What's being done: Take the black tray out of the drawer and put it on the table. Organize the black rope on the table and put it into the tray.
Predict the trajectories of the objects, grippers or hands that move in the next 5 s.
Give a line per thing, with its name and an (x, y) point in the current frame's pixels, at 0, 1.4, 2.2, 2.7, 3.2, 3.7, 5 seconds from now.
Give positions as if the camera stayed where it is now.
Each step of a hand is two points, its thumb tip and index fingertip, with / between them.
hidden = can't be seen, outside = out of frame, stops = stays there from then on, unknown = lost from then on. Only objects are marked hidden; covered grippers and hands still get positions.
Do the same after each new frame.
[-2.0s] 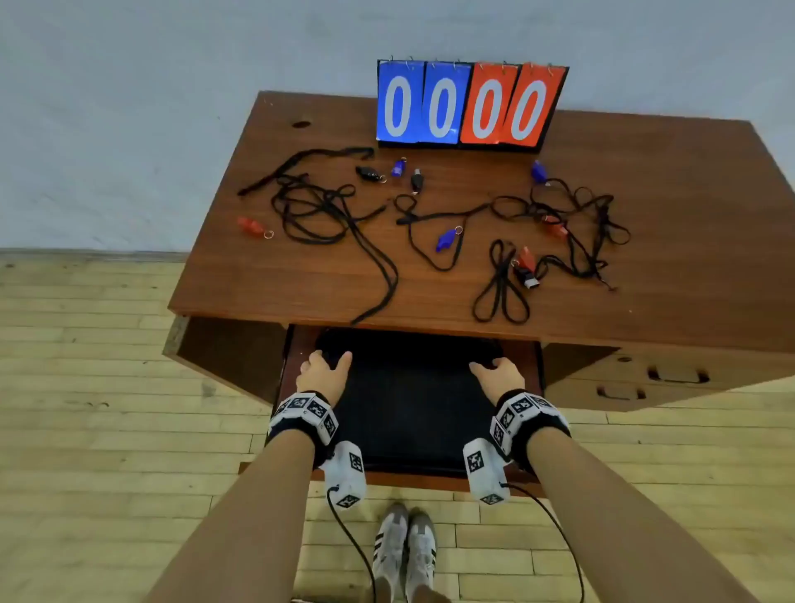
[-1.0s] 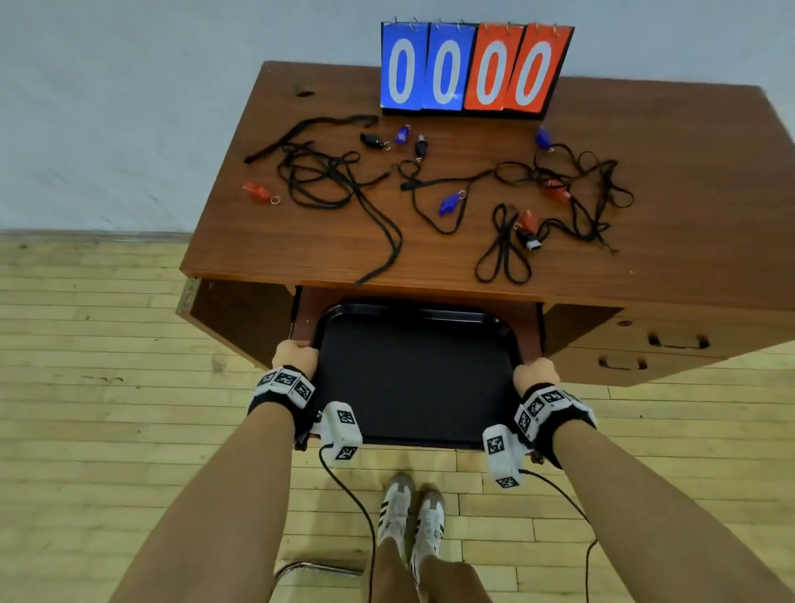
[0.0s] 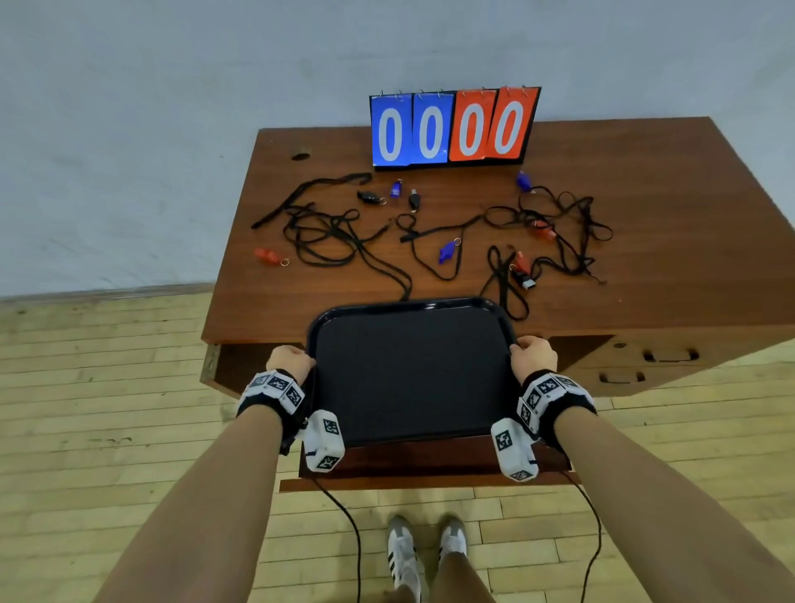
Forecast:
black plastic tray: (411, 370) (410, 273) (417, 273) stops
black lanyard rope: (308, 185) (308, 185) (323, 181) (328, 140) (396, 82) (407, 181) (410, 227)
left hand: (312, 361)/(312, 366) (328, 222)/(327, 221) (298, 191)/(294, 190) (302, 144)/(303, 141) (385, 75)/(386, 86) (338, 188)/(345, 192) (323, 226)/(323, 231)
right hand: (516, 345)/(516, 345) (458, 211)/(463, 209) (369, 186)/(365, 182) (356, 117)/(357, 125) (399, 83)/(401, 96) (472, 173)/(470, 186) (492, 219)/(489, 220)

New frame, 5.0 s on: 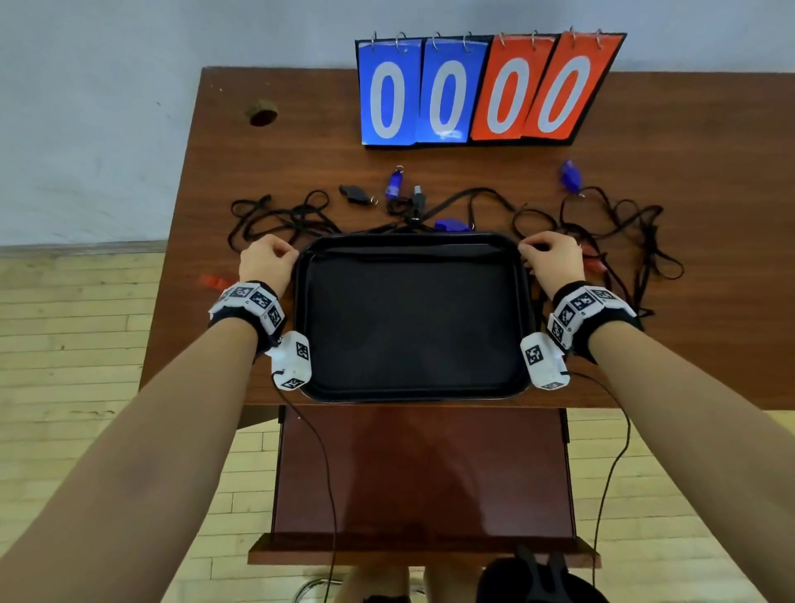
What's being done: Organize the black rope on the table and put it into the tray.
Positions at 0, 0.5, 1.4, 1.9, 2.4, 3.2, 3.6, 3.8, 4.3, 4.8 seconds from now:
black lanyard rope: (292, 218) (292, 218) (292, 218) (292, 218) (265, 184) outside outside (491, 151) (462, 243) (466, 190)
left hand: (291, 248)/(291, 252) (323, 260)/(321, 245) (277, 202)/(280, 191) (243, 206)/(234, 184) (228, 180)/(230, 178) outside (385, 29)/(388, 50) (458, 103)/(456, 110) (444, 144)/(471, 137) (376, 165)/(378, 173)
right hand: (522, 246)/(518, 246) (532, 250)/(528, 247) (422, 178)/(419, 177) (299, 199)/(293, 182) (288, 166)/(295, 167) outside (573, 56)/(562, 27) (554, 118)/(534, 114) (493, 187)/(476, 168) (477, 168)/(485, 208)

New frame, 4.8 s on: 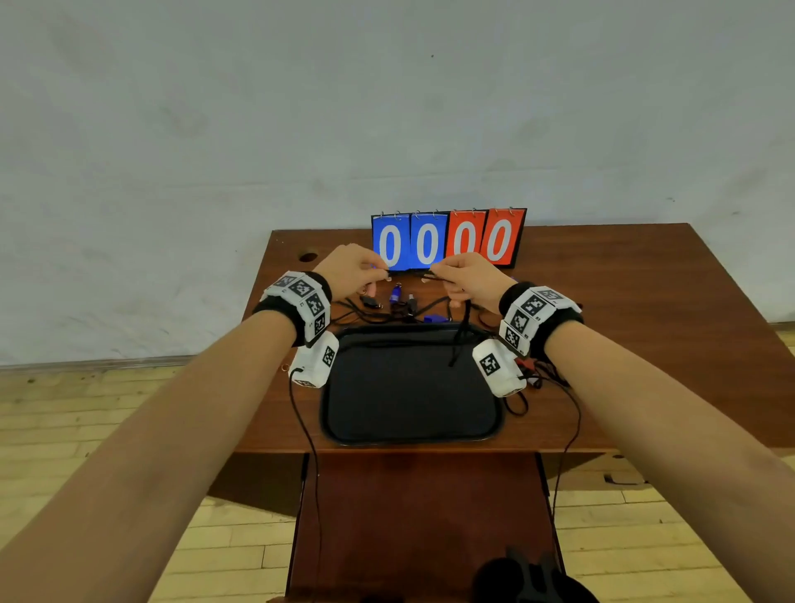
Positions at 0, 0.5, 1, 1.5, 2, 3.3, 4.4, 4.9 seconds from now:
black lanyard rope: (425, 276) (413, 287) (422, 337) (411, 348) (413, 348) (408, 342) stops
black lanyard rope: hidden hidden (311, 308) (311, 308) (311, 308) (311, 308) (350, 317) (369, 316)
left hand: (383, 269)/(384, 274) (345, 282)/(347, 285) (339, 337)/(337, 342) (328, 348)/(321, 345) (337, 351)/(333, 348) (317, 315)/(314, 305) (342, 306)/(344, 300) (351, 309)/(354, 302)
right hand: (431, 268)/(437, 286) (480, 284)/(478, 293) (507, 321)/(509, 327) (495, 340)/(502, 333) (490, 334)/(493, 330) (462, 304)/(476, 304) (386, 308)/(386, 314) (389, 319)/(394, 315)

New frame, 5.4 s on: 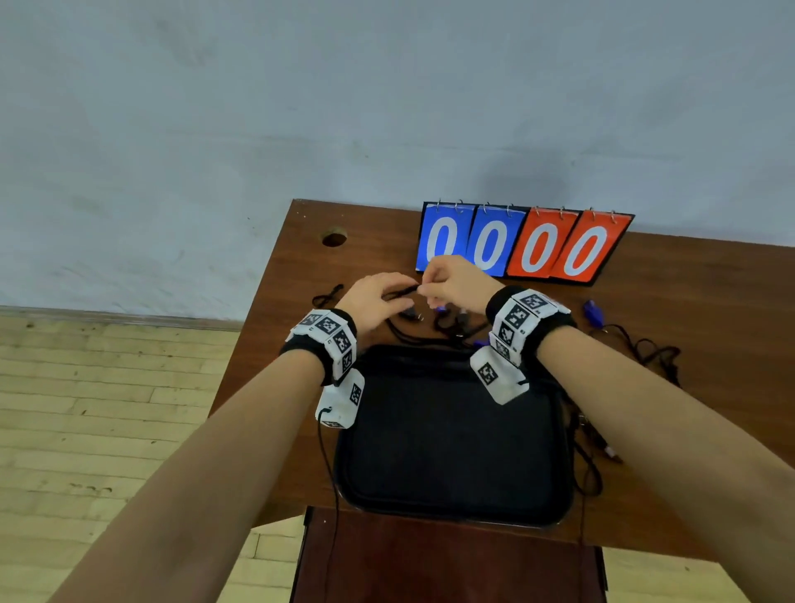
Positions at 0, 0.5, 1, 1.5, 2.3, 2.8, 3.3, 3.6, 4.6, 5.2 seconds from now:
black lanyard rope: (407, 293) (437, 293) (550, 378) (589, 312) (503, 349) (461, 391) (453, 385) (453, 384) (449, 383) hidden
left hand: (411, 301)/(416, 284) (440, 248)/(444, 250) (555, 261)/(565, 230) (498, 270)/(498, 268) (383, 325)/(390, 322) (325, 383)/(324, 377) (328, 368)/(328, 355) (326, 364)/(331, 356) (347, 332)/(343, 327) (453, 308)/(453, 300)
right hand: (417, 286)/(424, 289) (482, 221)/(476, 220) (531, 342)/(518, 346) (645, 315)/(621, 343) (607, 359)/(596, 372) (585, 392)/(585, 399) (566, 392)/(568, 396) (566, 389)/(570, 391) (523, 357)/(517, 353) (502, 323)/(496, 310)

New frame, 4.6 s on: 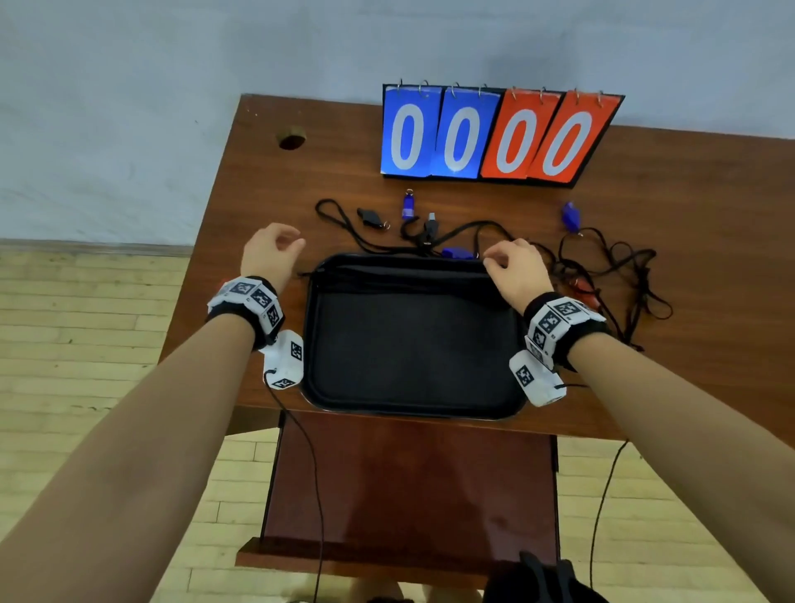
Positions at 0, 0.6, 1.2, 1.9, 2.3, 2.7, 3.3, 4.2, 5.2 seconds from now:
black lanyard rope: (472, 225) (464, 229) (466, 213) (521, 169) (584, 218) (580, 233) (468, 256) (449, 266) (409, 301)
left hand: (302, 238)/(299, 234) (417, 211)/(418, 203) (464, 218)/(468, 210) (430, 167)/(429, 186) (493, 175)/(487, 173) (580, 191)/(565, 197) (424, 248)/(399, 261) (433, 269)/(438, 282) (317, 285)/(316, 290)
right hand: (489, 260)/(484, 258) (472, 229)/(467, 215) (480, 205)/(481, 205) (624, 175)/(618, 185) (655, 147)/(638, 142) (569, 224)/(567, 225) (512, 260)/(504, 271) (460, 247)/(454, 258) (497, 302)/(500, 307)

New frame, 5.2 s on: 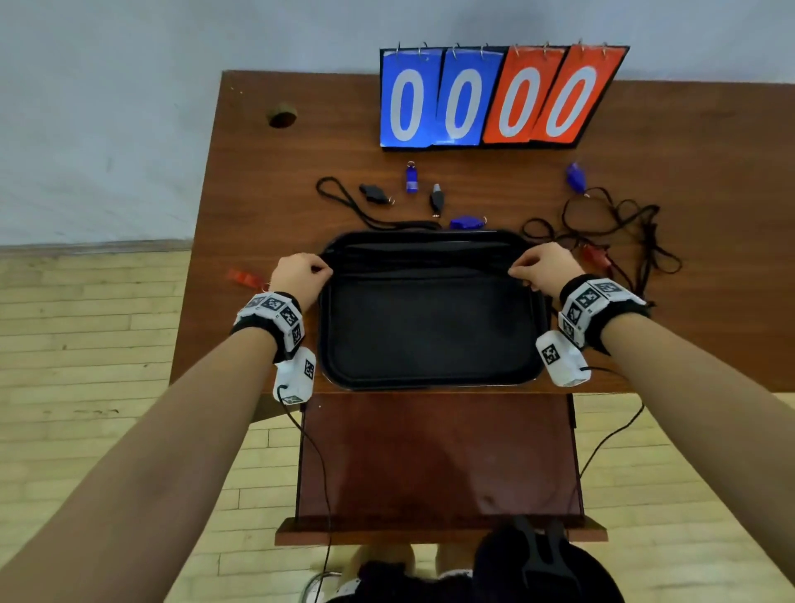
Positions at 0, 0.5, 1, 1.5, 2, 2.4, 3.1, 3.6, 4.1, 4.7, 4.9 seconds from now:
black lanyard rope: (360, 211) (360, 211) (360, 211) (360, 211) (360, 211) (394, 222) (376, 216) (415, 199) (394, 203) (429, 173) (465, 123)
left hand: (329, 267)/(327, 272) (331, 274)/(311, 272) (378, 286)/(390, 261) (363, 271)/(368, 261) (355, 223)/(358, 209) (375, 229)/(378, 223) (359, 244)/(378, 240) (392, 208)/(396, 200) (383, 236)/(388, 230) (427, 199)/(426, 212) (426, 162)/(431, 178)
right hand: (512, 269)/(514, 274) (524, 271)/(541, 270) (500, 284)/(487, 267) (507, 280)/(501, 264) (467, 233)/(464, 223) (421, 223)/(420, 211) (435, 226)/(433, 227) (436, 174)/(437, 177) (451, 225)/(432, 227) (440, 162)/(444, 164) (481, 119)/(487, 121)

